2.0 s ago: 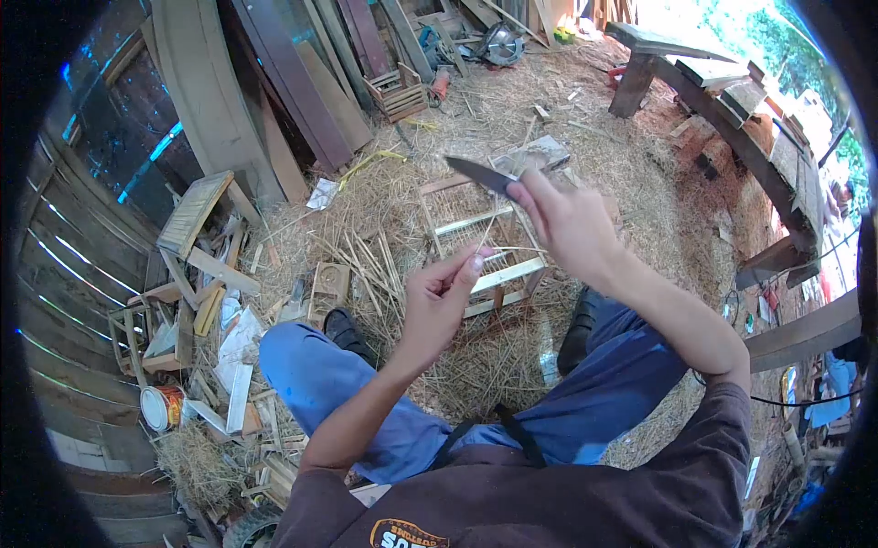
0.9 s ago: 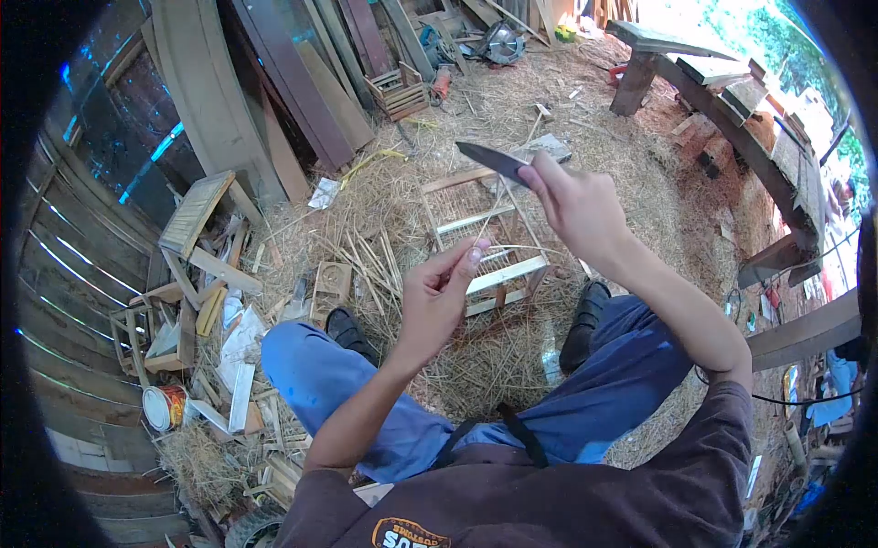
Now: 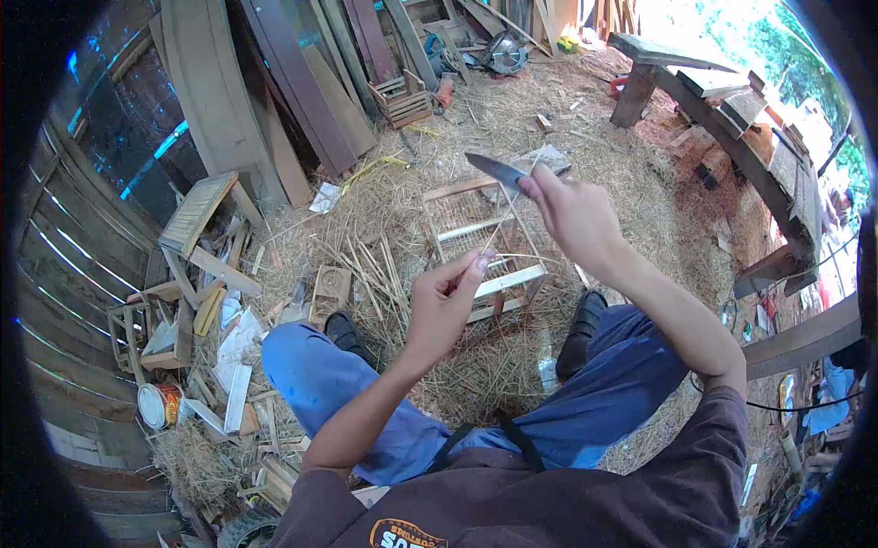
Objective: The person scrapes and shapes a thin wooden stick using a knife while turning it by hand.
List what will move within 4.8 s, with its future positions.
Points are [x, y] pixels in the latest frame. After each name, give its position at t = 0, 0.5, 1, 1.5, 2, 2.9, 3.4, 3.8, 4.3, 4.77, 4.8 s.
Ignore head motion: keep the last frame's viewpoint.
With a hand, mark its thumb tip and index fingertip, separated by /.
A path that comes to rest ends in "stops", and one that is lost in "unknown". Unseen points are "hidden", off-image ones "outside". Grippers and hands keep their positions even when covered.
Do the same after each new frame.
knife with dark handle: [519, 179] [493, 221] [514, 190] [503, 216] [527, 186] [511, 237] [497, 258] [503, 244] [521, 219] [563, 152] [582, 141]
thin wooden stick: [514, 199] [504, 199] [503, 197] [520, 200] [509, 194] [489, 226] [489, 243] [484, 233] [510, 214] [520, 210] [525, 206]
left hand: [482, 264]/[486, 249] [480, 259]/[488, 243] [484, 271]/[492, 245] [491, 275]/[495, 251] [485, 268]/[494, 254] [480, 270]/[491, 272] [472, 284]/[474, 257] [475, 276]/[486, 257] [488, 278]/[501, 280] stops
right hand: [525, 187]/[543, 187] [504, 225]/[518, 220] [521, 196]/[534, 191] [515, 219]/[534, 215] [533, 193]/[547, 192] [513, 251]/[508, 215] [493, 284]/[488, 245] [501, 262]/[498, 224] [520, 236]/[524, 210] [564, 179]/[570, 164] [577, 160]/[583, 148]

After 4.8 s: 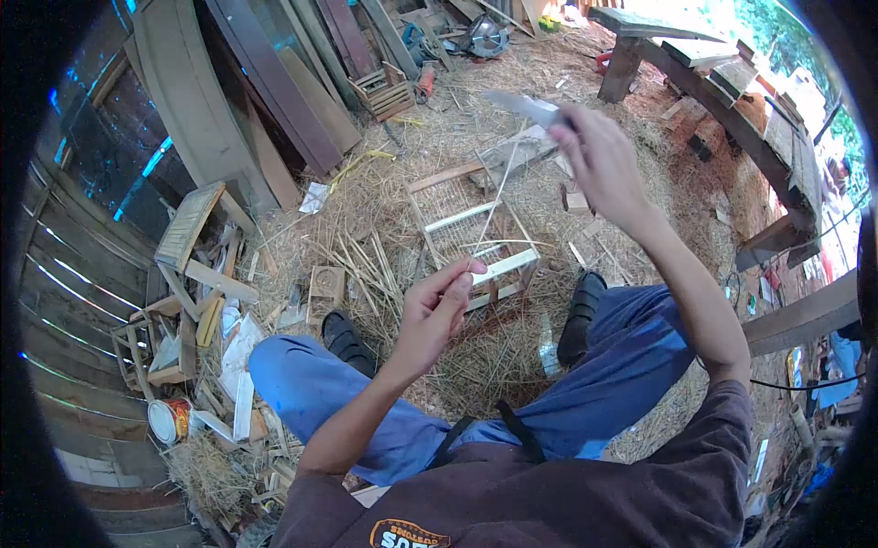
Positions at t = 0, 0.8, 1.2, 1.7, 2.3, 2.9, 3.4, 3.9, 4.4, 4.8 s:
knife with dark handle: [556, 118] [467, 251] [477, 224] [476, 237] [486, 255] [500, 211] [481, 251] [489, 247] [498, 220] [515, 179]
thin wooden stick: [499, 192] [462, 225] [453, 207] [471, 200] [479, 227] [496, 186] [472, 222] [470, 220] [457, 199] [464, 197]
left hand: [467, 278]/[482, 269] [446, 266]/[457, 271] [444, 261]/[458, 262] [452, 271]/[463, 264] [459, 275]/[468, 256] [465, 275]/[473, 255] [452, 269]/[459, 260] [452, 277]/[454, 251] [439, 267]/[445, 246] [442, 270]/[443, 248]
right hand: [551, 138]/[558, 125] [462, 275]/[473, 246] [471, 250]/[486, 218] [477, 248]/[495, 225] [481, 272]/[500, 245] [490, 216]/[483, 217] [472, 276]/[467, 240] [475, 281]/[473, 231] [483, 239]/[486, 205] [513, 199]/[518, 174]

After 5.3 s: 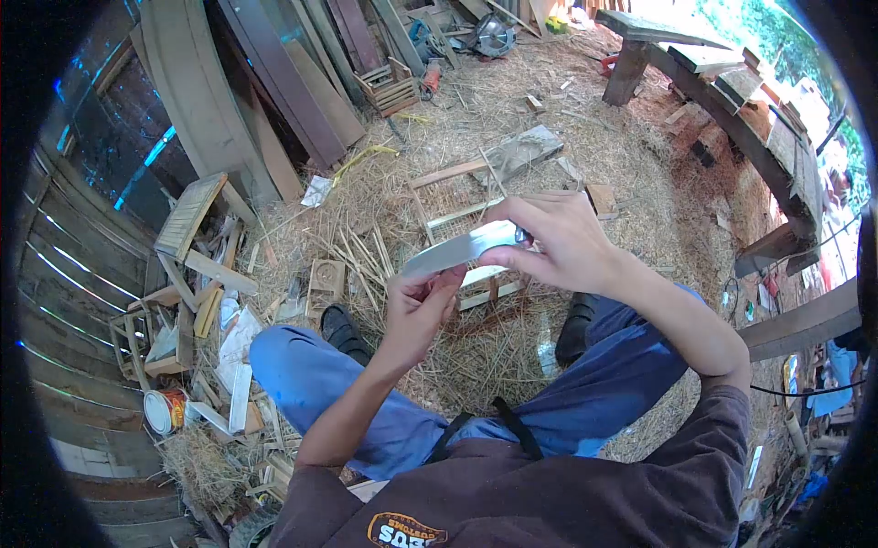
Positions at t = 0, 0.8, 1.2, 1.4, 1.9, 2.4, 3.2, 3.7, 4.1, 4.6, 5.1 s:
knife with dark handle: [508, 233] [513, 206] [542, 149] [574, 122] [534, 153] [500, 188] [502, 187] [478, 222] [488, 189] [494, 207] [500, 200]
thin wooden stick: [483, 212] [469, 190] [473, 185] [474, 185] [486, 189] [483, 193] [479, 199] [489, 193] stops
left hand: [457, 273]/[466, 257] [444, 260]/[447, 236] [447, 258]/[448, 233] [442, 254]/[444, 229] [453, 260]/[452, 230] [452, 262]/[451, 234] [456, 269]/[461, 244] [460, 263]/[460, 236] [453, 265]/[458, 241] [453, 263]/[456, 237] [454, 256]/[458, 235]
right hand: [492, 261]/[496, 222] [492, 234]/[509, 195] [538, 160]/[545, 152] [575, 128]/[569, 138] [535, 157]/[534, 170] [503, 194]/[515, 209] [507, 181]/[518, 217] [486, 210]/[508, 239] [496, 186]/[510, 215] [487, 227]/[492, 195] [488, 221]/[498, 198]

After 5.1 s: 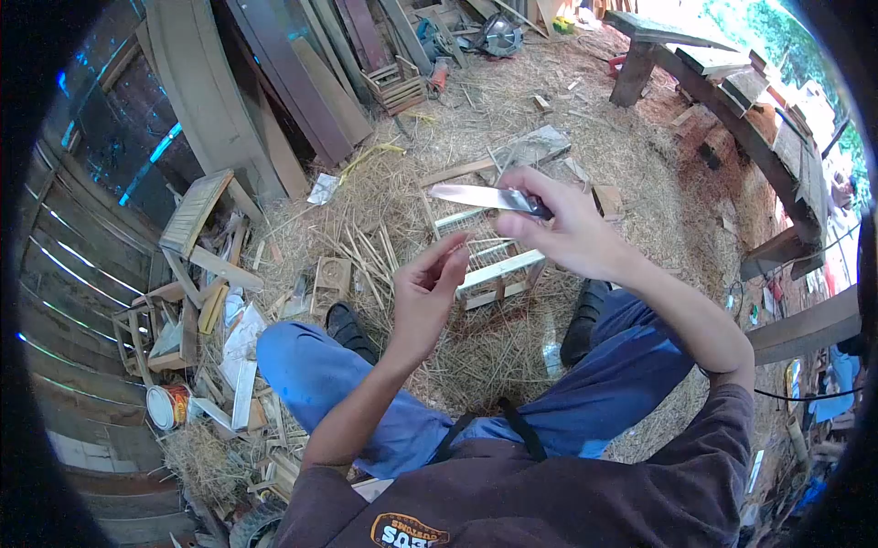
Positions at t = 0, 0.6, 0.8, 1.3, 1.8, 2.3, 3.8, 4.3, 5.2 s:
knife with dark handle: [510, 200] [527, 191] [504, 217] [489, 243] [495, 245] [541, 149] [497, 248] [521, 168] [544, 149]
thin wooden stick: [495, 193] [503, 205] [490, 210] [478, 217] [484, 218] [490, 202] [487, 212] [503, 221] [517, 234]
left hand: [463, 255]/[467, 235] [474, 260]/[480, 239] [474, 258]/[481, 241] [461, 259]/[464, 232] [467, 267]/[473, 236] [454, 251]/[468, 230] [465, 270]/[467, 234] [483, 279]/[489, 247] [487, 286]/[498, 255]
right hand: [498, 221]/[508, 197] [492, 213]/[493, 219] [481, 239]/[480, 233] [476, 273]/[486, 237] [482, 275]/[498, 236] [540, 158]/[551, 157] [482, 279]/[500, 240] [510, 183]/[539, 175] [540, 161]/[558, 152]

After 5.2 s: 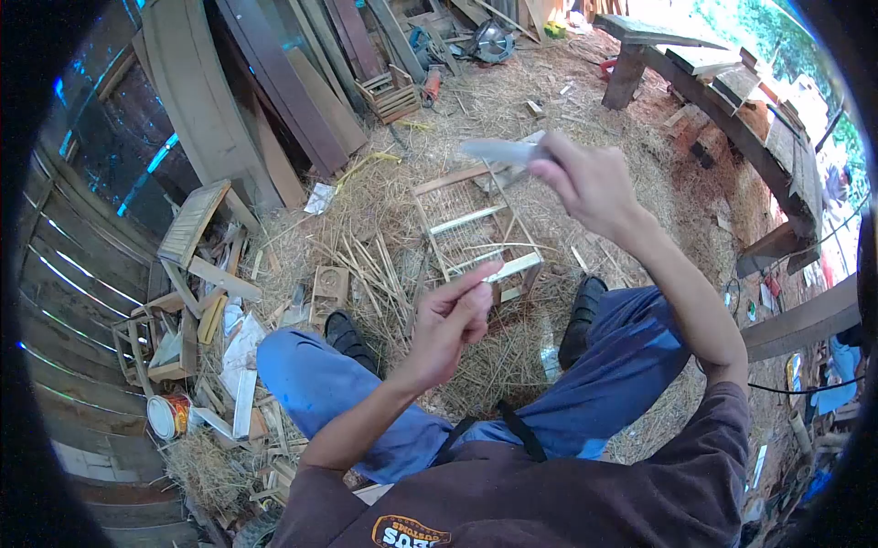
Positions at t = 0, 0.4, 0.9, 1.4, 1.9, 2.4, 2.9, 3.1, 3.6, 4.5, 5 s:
knife with dark handle: [534, 155] [490, 253] [499, 243] [547, 138] [496, 249] [500, 235] [521, 160] [557, 119] [530, 188] [502, 236] [496, 258]
thin wooden stick: [509, 238] [483, 221] [479, 219] [460, 207] [477, 222] [472, 218] [439, 205] [477, 218] [479, 225] [474, 235] [484, 225]
left hand: [481, 290]/[492, 260] [463, 275]/[466, 245] [463, 275]/[465, 240] [446, 266]/[448, 230] [462, 271]/[466, 237] [458, 271]/[468, 245] [434, 253]/[438, 218] [458, 275]/[468, 241] [468, 270]/[477, 242] [457, 267]/[468, 266] [462, 282]/[468, 247]
right hand: [530, 166]/[547, 158] [476, 285]/[500, 248] [480, 276]/[500, 233] [540, 149]/[557, 150] [478, 278]/[500, 239] [482, 264]/[511, 224] [504, 173]/[538, 161] [537, 132]/[563, 131] [510, 212]/[538, 187] [485, 264]/[514, 229] [478, 294]/[499, 246]

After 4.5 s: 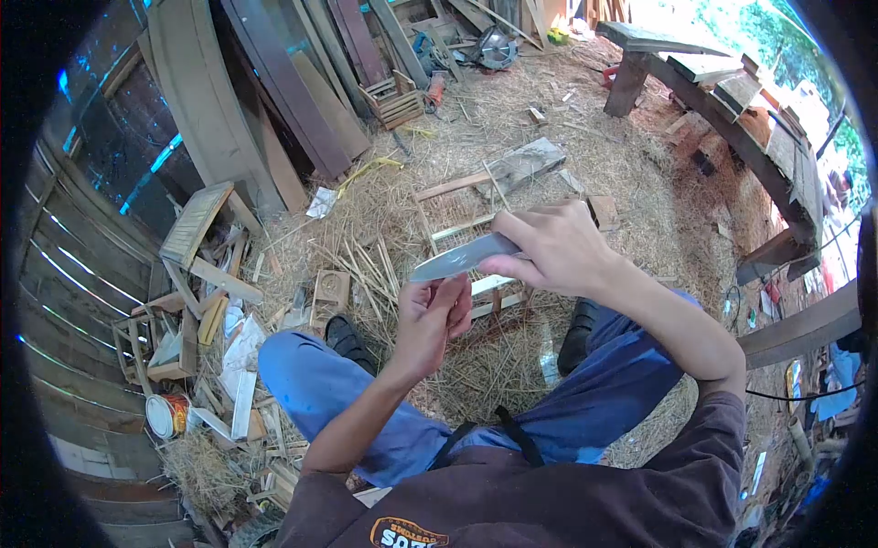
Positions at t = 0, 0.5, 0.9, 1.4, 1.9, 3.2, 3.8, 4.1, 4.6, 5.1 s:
knife with dark handle: [502, 244] [496, 265] [518, 171] [488, 262] [493, 259] [499, 255] [503, 249] [501, 226] [518, 208] [498, 255]
thin wooden stick: [475, 242] [484, 232] [510, 257] [467, 239] [472, 238] [479, 240] [473, 242] [460, 235] [461, 229] [476, 243]
left hand: [457, 274]/[468, 273] [462, 288]/[469, 254] [477, 300]/[490, 268] [458, 275]/[461, 243] [462, 286]/[460, 247] [467, 282]/[475, 258] [462, 278]/[470, 278] [449, 265]/[460, 263] [441, 269]/[450, 243] [465, 281]/[468, 251]
right hand: [485, 271]/[514, 237] [478, 301]/[498, 253] [502, 195]/[535, 178] [471, 291]/[484, 250] [474, 289]/[498, 243] [481, 284]/[503, 243] [483, 280]/[513, 240] [481, 252]/[517, 215] [499, 227]/[531, 204] [477, 284]/[506, 242]

